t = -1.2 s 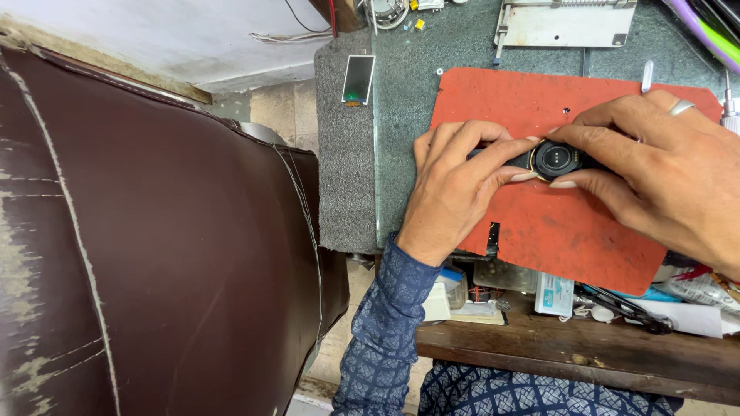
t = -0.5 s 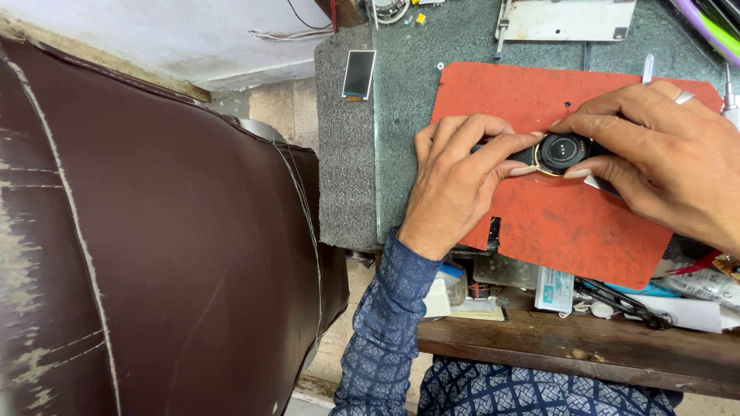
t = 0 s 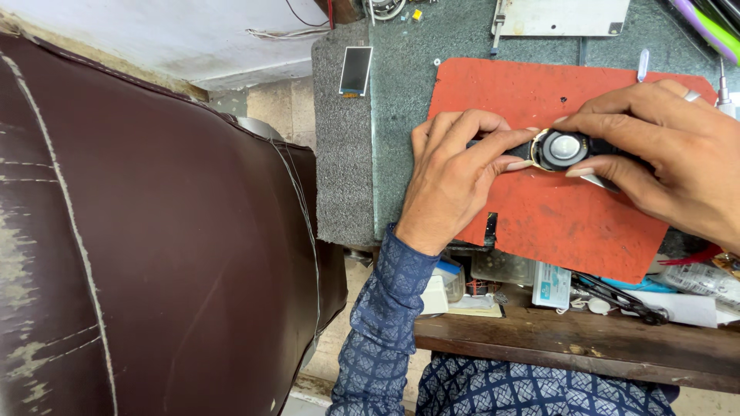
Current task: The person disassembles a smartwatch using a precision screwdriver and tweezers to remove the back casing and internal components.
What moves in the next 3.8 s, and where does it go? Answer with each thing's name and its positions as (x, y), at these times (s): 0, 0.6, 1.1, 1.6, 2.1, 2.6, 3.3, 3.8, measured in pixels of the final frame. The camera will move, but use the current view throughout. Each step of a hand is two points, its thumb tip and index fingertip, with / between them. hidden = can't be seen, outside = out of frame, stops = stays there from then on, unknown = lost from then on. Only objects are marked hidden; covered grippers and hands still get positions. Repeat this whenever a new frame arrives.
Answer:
black and gold smartwatch: (560, 149) (564, 148) (561, 146) (554, 151) (549, 131) (561, 129) (563, 129) (567, 130)
left hand: (508, 160)/(531, 134) (533, 170)/(539, 109) (549, 172)/(553, 101) (564, 179)/(575, 116) (549, 161)/(529, 126) (544, 162)/(540, 118) (536, 162)/(537, 116) (542, 162)/(542, 119)
right hand: (581, 168)/(569, 121) (585, 136)/(582, 113) (586, 164)/(577, 103) (602, 169)/(608, 132) (589, 154)/(567, 124) (604, 166)/(586, 137) (585, 152)/(590, 126) (591, 151)/(593, 129)

